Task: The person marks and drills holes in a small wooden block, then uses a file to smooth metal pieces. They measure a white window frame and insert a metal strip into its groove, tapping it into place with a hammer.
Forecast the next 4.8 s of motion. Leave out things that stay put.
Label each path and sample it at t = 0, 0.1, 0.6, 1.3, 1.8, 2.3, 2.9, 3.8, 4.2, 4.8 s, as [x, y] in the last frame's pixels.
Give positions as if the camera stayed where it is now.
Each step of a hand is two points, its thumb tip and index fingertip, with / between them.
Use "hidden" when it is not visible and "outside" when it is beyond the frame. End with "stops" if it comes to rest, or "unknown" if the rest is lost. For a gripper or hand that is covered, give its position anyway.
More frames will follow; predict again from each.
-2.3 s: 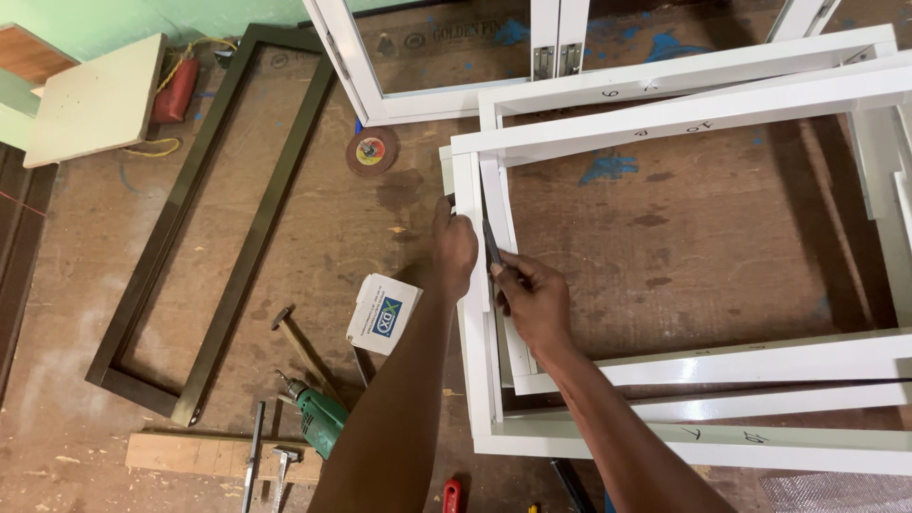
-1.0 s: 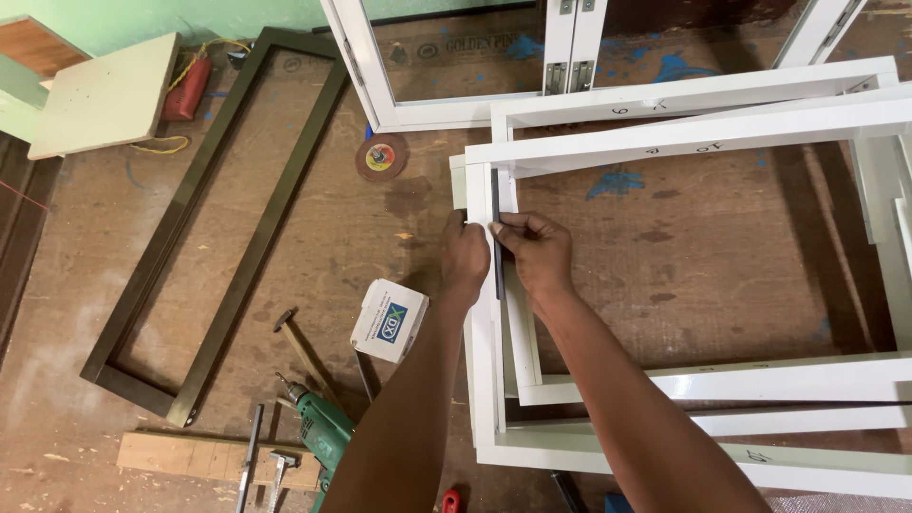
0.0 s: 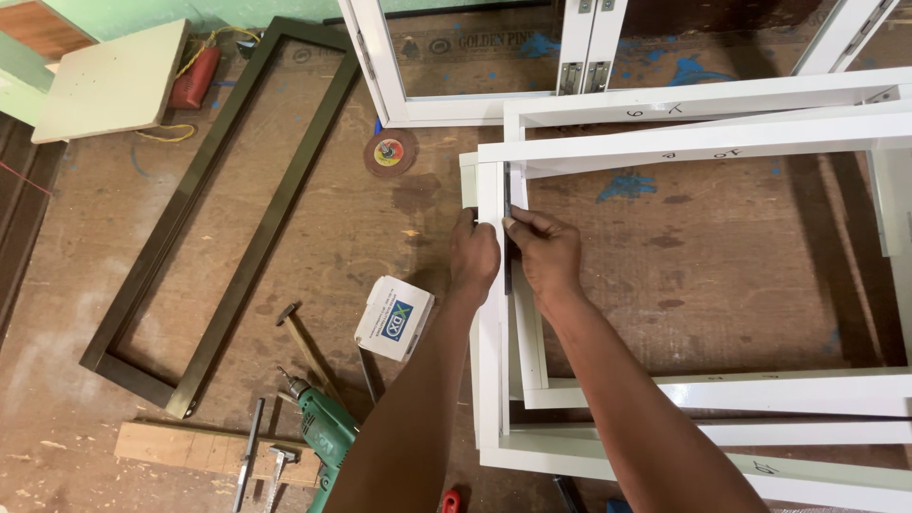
dark metal strip: [507, 228] [508, 228] [506, 228] [508, 228] [508, 229] [508, 234] [508, 239] [508, 239] [503, 236] [502, 249]
white window frame: [705, 141] [708, 140] [705, 139] [702, 138] [703, 140] [710, 145] [716, 146] [716, 147] [718, 151] [722, 152]
left hand: [483, 229]/[485, 213] [483, 229]/[489, 216] [483, 223]/[483, 210] [484, 226]/[488, 213] [488, 222]/[483, 210] [524, 245]/[478, 219] [524, 248]/[478, 217] [527, 245]/[473, 212] [514, 312]/[516, 270] [484, 343]/[496, 323]
right hand: [507, 224]/[507, 212] [507, 223]/[507, 212] [501, 216]/[504, 208] [505, 219]/[510, 218] [504, 220]/[510, 220] [500, 227]/[512, 225] [502, 226]/[509, 227] [499, 225]/[506, 226] [504, 229]/[500, 229] [497, 237]/[506, 237]

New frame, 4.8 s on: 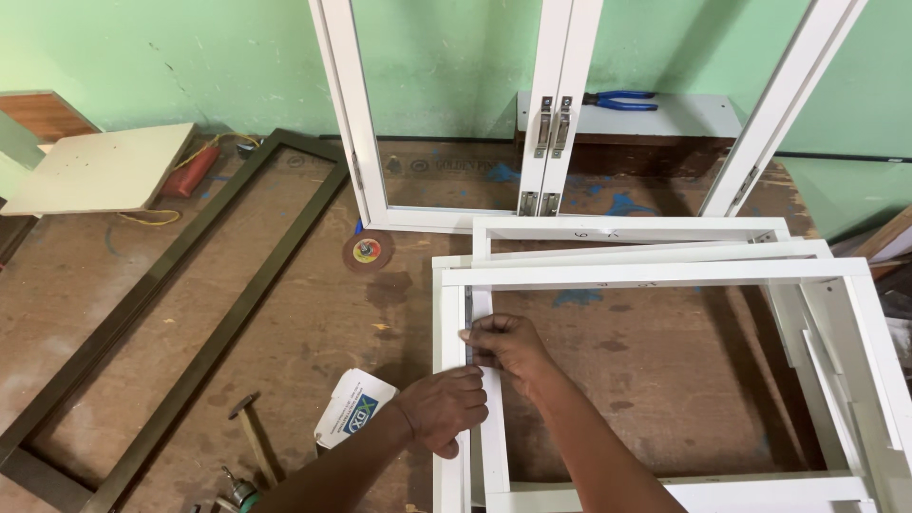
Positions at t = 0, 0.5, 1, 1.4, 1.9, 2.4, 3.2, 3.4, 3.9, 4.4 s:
small wooden-handled hammer: [259, 443] [259, 443] [259, 443] [256, 439] [269, 433] [358, 412] [526, 374] [515, 363] [504, 357] [513, 360]
white window frame: [650, 274] [617, 272] [579, 275] [568, 272] [586, 265] [629, 260] [640, 258] stops
left hand: [448, 441]/[461, 420] [457, 445]/[472, 417] [470, 439]/[482, 420] [467, 443]/[478, 420] [474, 444]/[484, 422] [466, 442]/[476, 419] stops
right hand: [465, 335]/[473, 335] [496, 332]/[496, 325] outside [366, 447]/[372, 437] [423, 440]/[424, 425] [523, 472]/[518, 449] [543, 421]/[542, 382] [524, 410]/[527, 373] [520, 402]/[524, 369] [521, 399]/[523, 365]

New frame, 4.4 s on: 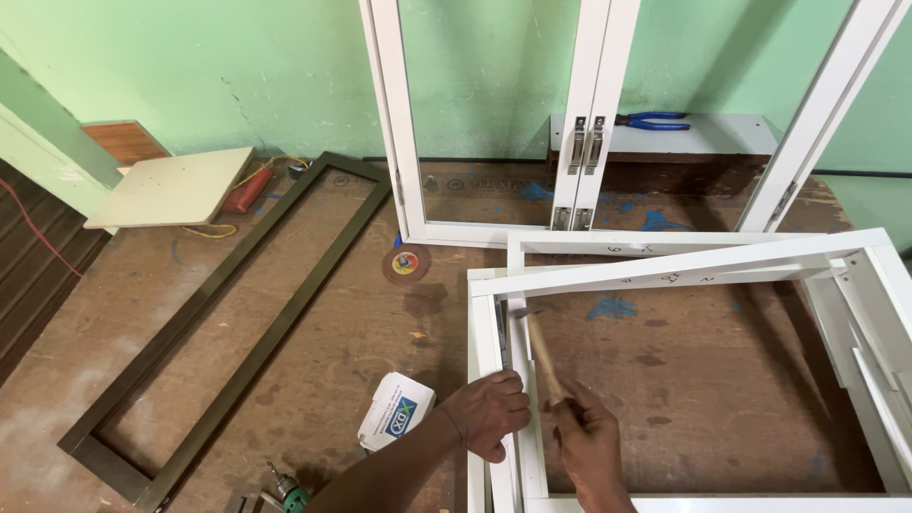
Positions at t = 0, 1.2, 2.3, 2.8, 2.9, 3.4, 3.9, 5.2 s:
dark metal strip: [504, 351] [503, 352] [500, 345] [495, 344] [494, 345] [492, 334] stops
small wooden-handled hammer: [547, 368] [556, 333] [529, 303] [525, 305] [524, 305] [522, 308] [520, 310] [561, 348]
left hand: [496, 446]/[510, 423] [498, 445]/[509, 422] [492, 449]/[517, 423] [492, 446]/[517, 418] [493, 448]/[515, 418] [489, 356]/[471, 339] [491, 350]/[482, 344] [491, 354]/[487, 343]
right hand: [556, 404]/[558, 371] [538, 365]/[541, 374] [500, 335]/[516, 332] [493, 335]/[509, 333] [491, 334]/[508, 334] [492, 338]/[507, 342] [489, 336]/[507, 342] [572, 398]/[579, 361]

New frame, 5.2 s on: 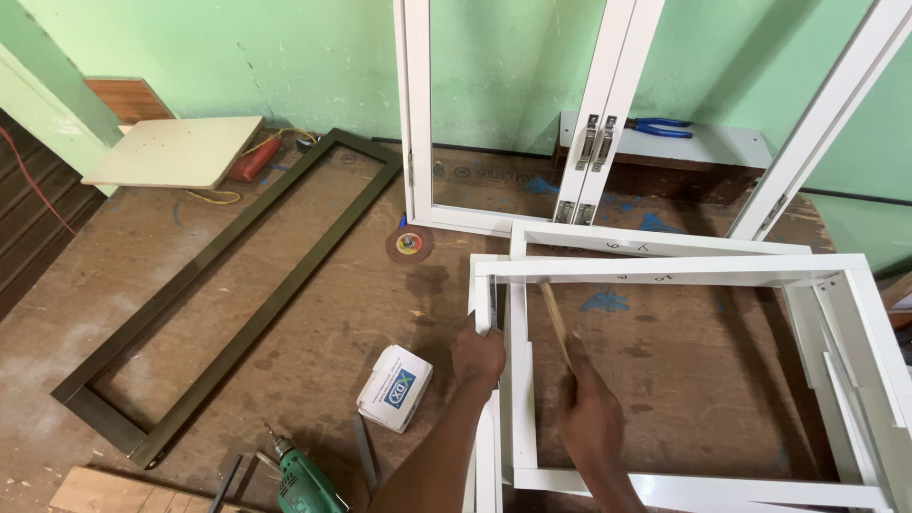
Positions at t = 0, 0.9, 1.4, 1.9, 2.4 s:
right hand: [567, 377]/[575, 344] [485, 316]/[497, 316] [487, 315]/[505, 320] stops

